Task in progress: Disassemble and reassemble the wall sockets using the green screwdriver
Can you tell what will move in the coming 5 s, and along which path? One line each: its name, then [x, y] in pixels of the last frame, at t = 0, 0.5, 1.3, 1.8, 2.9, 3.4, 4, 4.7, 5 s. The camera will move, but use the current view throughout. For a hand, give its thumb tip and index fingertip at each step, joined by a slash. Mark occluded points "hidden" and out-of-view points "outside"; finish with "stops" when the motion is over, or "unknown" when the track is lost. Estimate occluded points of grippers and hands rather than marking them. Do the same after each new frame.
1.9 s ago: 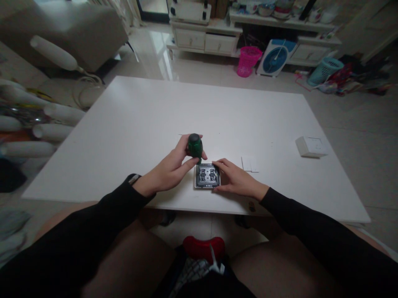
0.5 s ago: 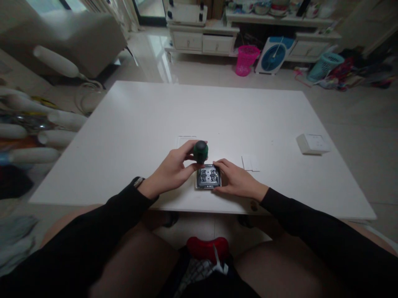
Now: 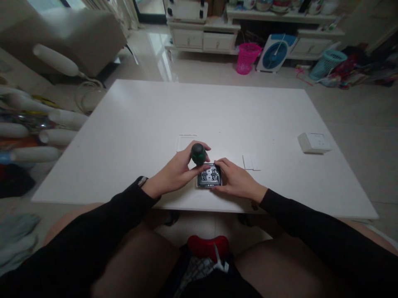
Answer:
green screwdriver: [198, 155] [193, 147] [193, 152] [200, 149] [201, 154] [201, 160] [204, 152] [204, 152] [199, 158]
left hand: [209, 166]/[209, 151] [204, 162]/[204, 145] [207, 163]/[208, 146] [206, 164]/[211, 144] [210, 167]/[210, 152] [212, 168]/[208, 164] [205, 167]/[210, 155] [204, 165]/[209, 150] [209, 169]/[209, 149]

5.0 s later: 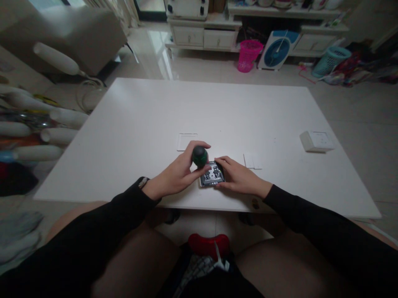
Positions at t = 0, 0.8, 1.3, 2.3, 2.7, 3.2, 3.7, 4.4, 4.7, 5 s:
green screwdriver: [200, 156] [199, 155] [205, 149] [206, 150] [196, 139] [202, 156] [209, 162] [208, 163] [208, 161] [207, 160]
left hand: [210, 168]/[210, 148] [209, 167]/[211, 148] [205, 164]/[212, 147] [205, 163]/[209, 146] [199, 153]/[195, 132] [206, 182]/[203, 163] [209, 185]/[209, 170] [210, 187]/[206, 171] [208, 186]/[206, 169] [211, 180]/[206, 166]

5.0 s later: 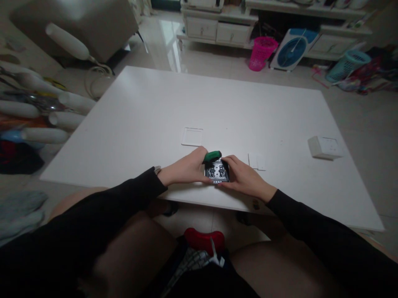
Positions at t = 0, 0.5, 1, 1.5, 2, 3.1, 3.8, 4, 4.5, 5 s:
green screwdriver: [211, 156] [197, 136] [188, 131] [190, 137] [199, 147] stops
black and white wall socket: [217, 171] [216, 171] [217, 170] [226, 153] [238, 145] [226, 151] stops
left hand: [213, 177]/[210, 162] [209, 145]/[204, 139] [202, 131]/[196, 134] [202, 139]/[198, 141] [216, 153]/[211, 151] stops
right hand: [218, 185]/[218, 163] [219, 184]/[218, 163] [220, 183]/[220, 159] [239, 161]/[230, 156] [240, 154]/[245, 140] [226, 163]/[236, 149] stops

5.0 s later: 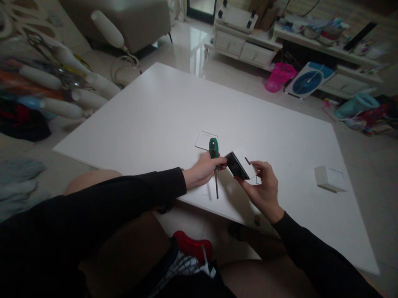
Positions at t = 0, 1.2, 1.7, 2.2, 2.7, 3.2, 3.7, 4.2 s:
green screwdriver: [215, 152] [216, 156] [216, 155] [218, 155] [214, 149] [210, 147] [210, 159] [210, 162]
black and white wall socket: [240, 164] [241, 166] [241, 167] [242, 166] [243, 166] [229, 182] [230, 187] [229, 187]
left hand: [230, 162]/[223, 159] [228, 160]/[226, 159] [229, 161]/[226, 160] [228, 162]/[225, 160] [226, 158]/[220, 155] [223, 158]/[217, 152] [224, 174]/[218, 167] [224, 178]/[217, 170]
right hand: [238, 176]/[249, 164] [242, 176]/[250, 167] [241, 177]/[248, 167] [242, 176]/[254, 165] [244, 172]/[253, 161] [236, 182]/[237, 174] [229, 199]/[233, 174] [227, 201]/[229, 176]

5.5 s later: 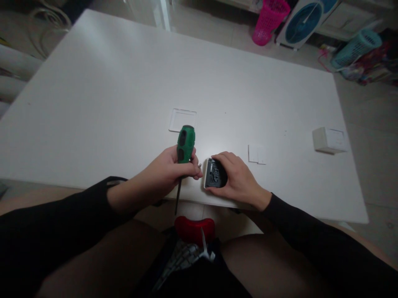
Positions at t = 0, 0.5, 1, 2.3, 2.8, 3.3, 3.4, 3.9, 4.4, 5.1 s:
green screwdriver: [185, 151] [190, 155] [192, 157] [195, 162] [194, 158] [195, 156] [191, 152] [155, 112] [159, 115] [159, 115]
small metal screw: [200, 167] hidden hidden hidden hidden [211, 175] [213, 173] stops
left hand: [202, 173]/[194, 162] [208, 178]/[199, 168] [211, 181]/[205, 171] [208, 183]/[205, 178] [207, 179]/[203, 173] [214, 176]/[207, 172] [208, 154]/[201, 158] [153, 86]/[163, 104] [158, 81]/[170, 107] [157, 82]/[169, 105]
right hand: [207, 187]/[209, 163] [207, 187]/[209, 160] [207, 188]/[208, 160] [205, 190]/[208, 162] [205, 190]/[208, 160] [214, 179]/[209, 180] [217, 176]/[213, 180] [218, 175]/[216, 179] stops

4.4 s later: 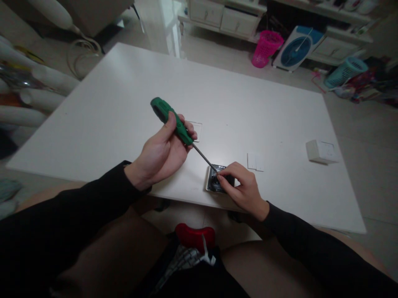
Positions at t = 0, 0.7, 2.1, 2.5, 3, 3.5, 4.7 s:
green screwdriver: [177, 126] [177, 126] [180, 127] [181, 128] [181, 128] [177, 124] [189, 139]
left hand: [179, 103]/[185, 121] [177, 103]/[185, 119] [199, 127]/[191, 125] [201, 129]/[192, 126] [202, 130]/[193, 127] [200, 130]/[191, 124] [210, 156]/[205, 146]
right hand: [220, 176]/[218, 180] [220, 177]/[218, 180] [219, 177]/[220, 181] [219, 176]/[219, 180] [218, 177]/[217, 180] [220, 192]/[221, 167] [220, 184]/[220, 166]

